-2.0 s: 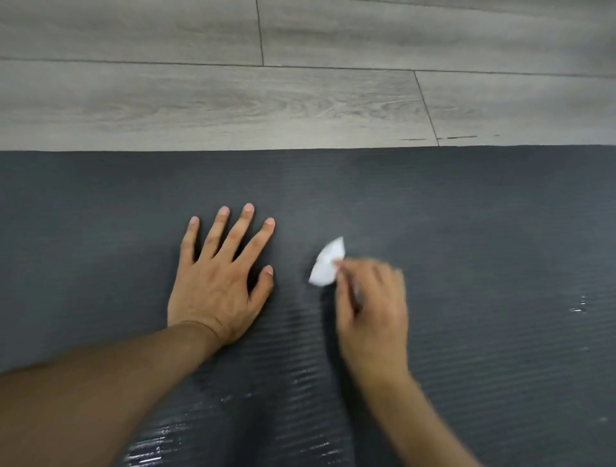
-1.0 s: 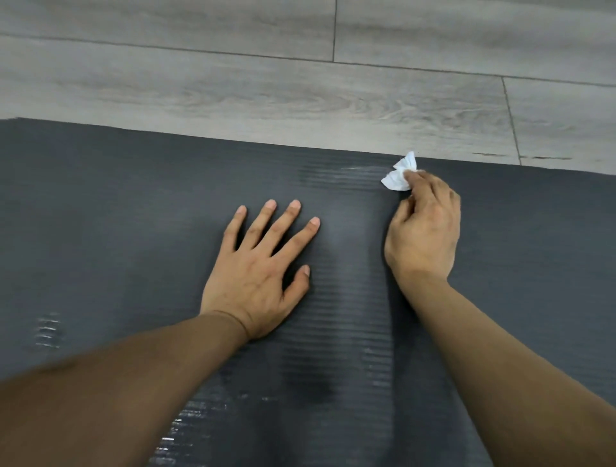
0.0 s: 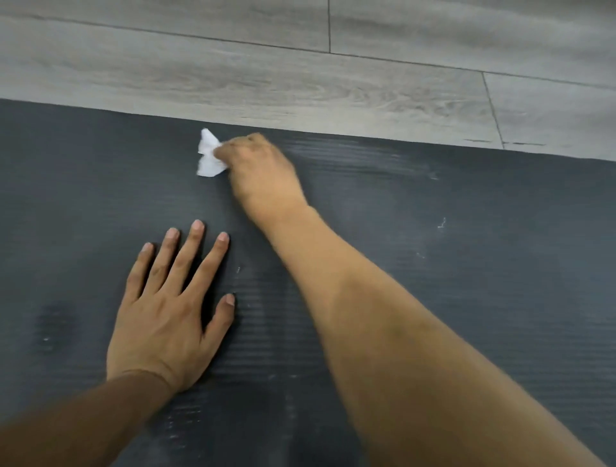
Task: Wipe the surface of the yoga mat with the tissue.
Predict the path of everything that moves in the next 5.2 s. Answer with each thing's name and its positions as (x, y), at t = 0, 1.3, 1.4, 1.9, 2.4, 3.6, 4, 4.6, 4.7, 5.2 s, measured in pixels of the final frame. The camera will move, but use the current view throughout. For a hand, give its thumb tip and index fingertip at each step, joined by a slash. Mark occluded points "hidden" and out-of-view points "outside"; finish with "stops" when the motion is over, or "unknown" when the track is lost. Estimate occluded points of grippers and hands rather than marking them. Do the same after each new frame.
crumpled white tissue: (212, 154) (262, 198) (364, 189) (306, 204) (221, 218) (388, 232) (229, 277) (210, 376) (366, 307) (290, 341)
left hand: (226, 293)/(217, 237) (229, 293)/(219, 236) (228, 293)/(217, 235) (227, 291)/(218, 233) (228, 292)/(214, 233) outside outside outside stops
right hand: (262, 165)/(252, 160) (298, 207)/(281, 201) (407, 213)/(390, 200) (334, 221)/(320, 212) (264, 242)/(253, 234) (402, 258)/(391, 236) (298, 288)/(284, 277) (284, 379)/(269, 366) (396, 335)/(377, 315) (335, 359)/(321, 341)

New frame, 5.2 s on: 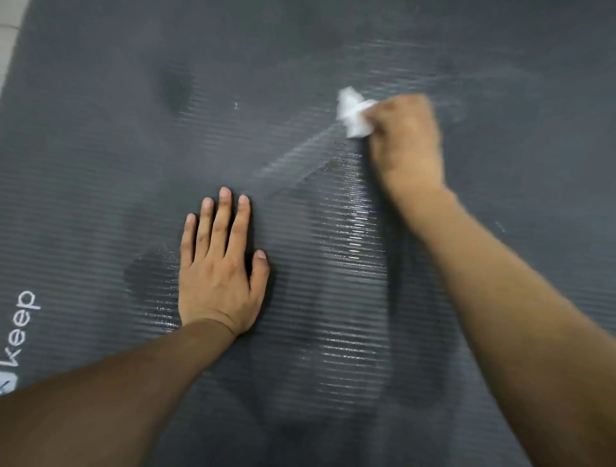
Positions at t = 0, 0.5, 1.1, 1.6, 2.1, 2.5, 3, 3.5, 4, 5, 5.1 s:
crumpled white tissue: (356, 114) (409, 122) (434, 171) (447, 195) (508, 199) (465, 160) (378, 109) outside (448, 226) (251, 374) (362, 348)
left hand: (253, 250)/(235, 199) (253, 249)/(235, 198) (253, 248)/(236, 199) (254, 249)/(236, 199) (301, 225)/(298, 179) (314, 209)/(312, 164) (317, 209)/(315, 162) (320, 207)/(319, 162) (298, 257)/(304, 210) outside/(252, 400) outside/(252, 400)
right hand: (394, 122)/(381, 121) (429, 136)/(415, 124) (457, 196)/(444, 180) (440, 226)/(425, 215) (527, 226)/(515, 206) (488, 176)/(472, 175) (434, 122)/(420, 123) outside (479, 262)/(460, 246) (290, 401)/(279, 382) (384, 384)/(370, 361)

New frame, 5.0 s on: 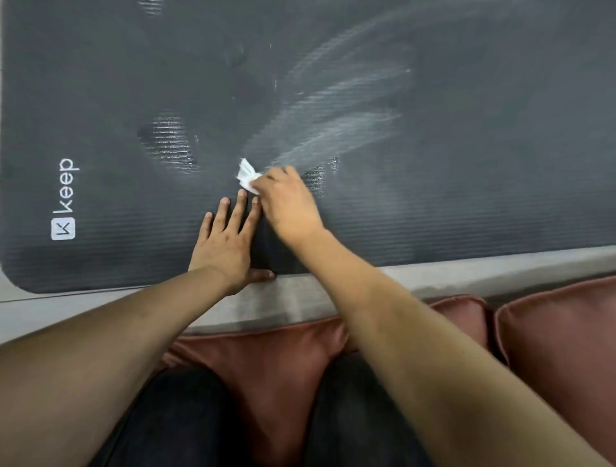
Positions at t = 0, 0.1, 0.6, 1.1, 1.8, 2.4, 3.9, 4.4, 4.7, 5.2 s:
crumpled white tissue: (249, 177) (322, 149) (293, 191) (278, 223) (352, 227) (394, 182) (222, 7) (225, 6) (226, 1) outside
left hand: (277, 271)/(254, 195) (277, 270)/(254, 195) (277, 272)/(254, 195) (279, 274)/(256, 196) (278, 277)/(257, 196) (295, 248)/(273, 183) (158, 60)/(153, 34) (165, 11)/outside outside outside
right hand: (280, 190)/(271, 185) (341, 168)/(331, 163) (336, 205)/(326, 201) (302, 239)/(292, 237) (389, 243)/(381, 235) (418, 198)/(410, 190) (233, 20)/(227, 14) (235, 19)/(230, 12) (233, 10)/(232, 2) outside

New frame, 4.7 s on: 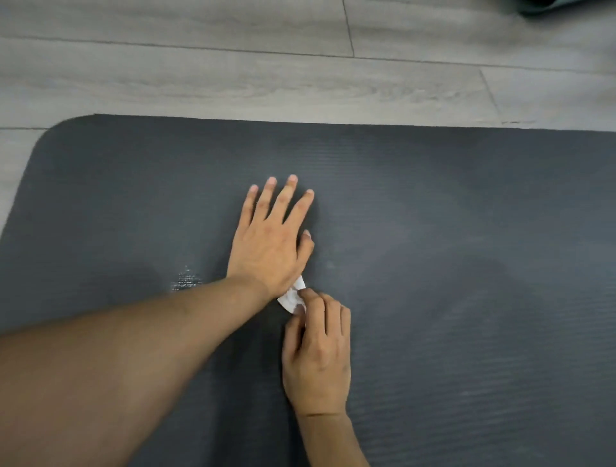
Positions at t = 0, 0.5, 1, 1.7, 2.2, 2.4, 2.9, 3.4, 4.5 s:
crumpled white tissue: (294, 297) (362, 166) (306, 130) (284, 125) (213, 123) (322, 132) (291, 154) (315, 161) (176, 143)
left hand: (301, 235)/(300, 197) (302, 228)/(301, 192) (278, 218)/(272, 184) (137, 216)/(119, 181) (136, 217)/(119, 181) (136, 215)/(117, 179) (137, 214)/(120, 179) (130, 246)/(115, 211) (129, 329)/(111, 280)
right hand: (303, 312)/(300, 295) (363, 167)/(364, 156) (319, 138)/(314, 127) (282, 138)/(272, 128) (233, 139)/(224, 132) (328, 154)/(319, 146) (305, 178)/(295, 158) (323, 185)/(318, 158) (174, 165)/(164, 162)

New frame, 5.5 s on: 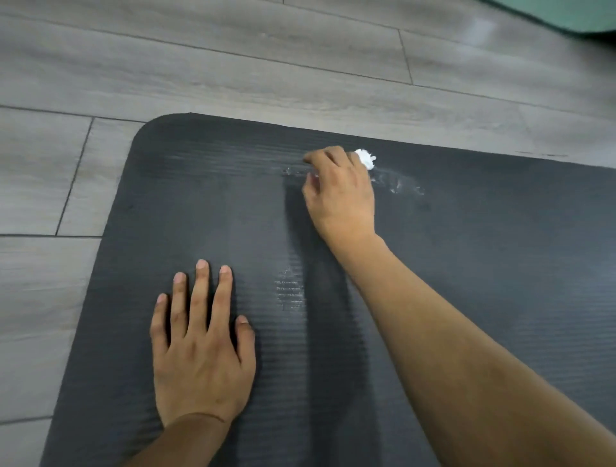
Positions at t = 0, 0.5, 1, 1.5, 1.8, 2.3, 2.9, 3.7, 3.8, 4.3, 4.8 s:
crumpled white tissue: (364, 159) (373, 169) (362, 169) (352, 183) (377, 188) (409, 203) (129, 263) (252, 294) (316, 247) (337, 253) (278, 244)
left hand: (236, 321)/(216, 274) (235, 320)/(216, 272) (235, 317)/(216, 269) (237, 320)/(218, 272) (236, 320)/(217, 272) (236, 319)/(217, 272) (215, 448)/(206, 383) (215, 439)/(204, 373) stops
right hand: (325, 177)/(322, 165) (389, 186)/(390, 182) (366, 189)/(356, 184) (378, 202)/(363, 189) (368, 209)/(353, 194) (428, 217)/(417, 209) (152, 273)/(149, 270) (281, 297)/(273, 296) (340, 258)/(329, 253) (355, 267)/(343, 260) (286, 262)/(273, 256)

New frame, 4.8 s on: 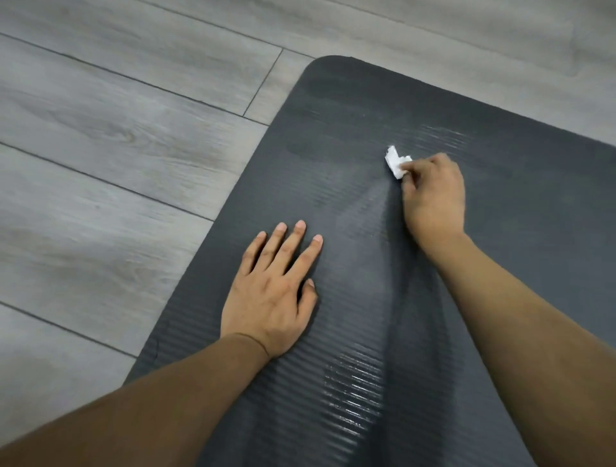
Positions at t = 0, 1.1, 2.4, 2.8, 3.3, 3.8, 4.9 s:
crumpled white tissue: (398, 163) (276, 167) (486, 239) (412, 263) (458, 326) (367, 295) (463, 389)
left hand: (306, 280)/(311, 237) (301, 280)/(308, 238) (328, 356)/(333, 233) (315, 345)/(325, 234) (294, 358)/(310, 258) (216, 345)/(229, 280) (219, 339)/(227, 282)
right hand: (399, 179)/(388, 174) (297, 177)/(292, 179) (536, 260)/(523, 251) (416, 293)/(409, 286) (472, 353)/(464, 338) (394, 320)/(388, 309) (482, 424)/(475, 403)

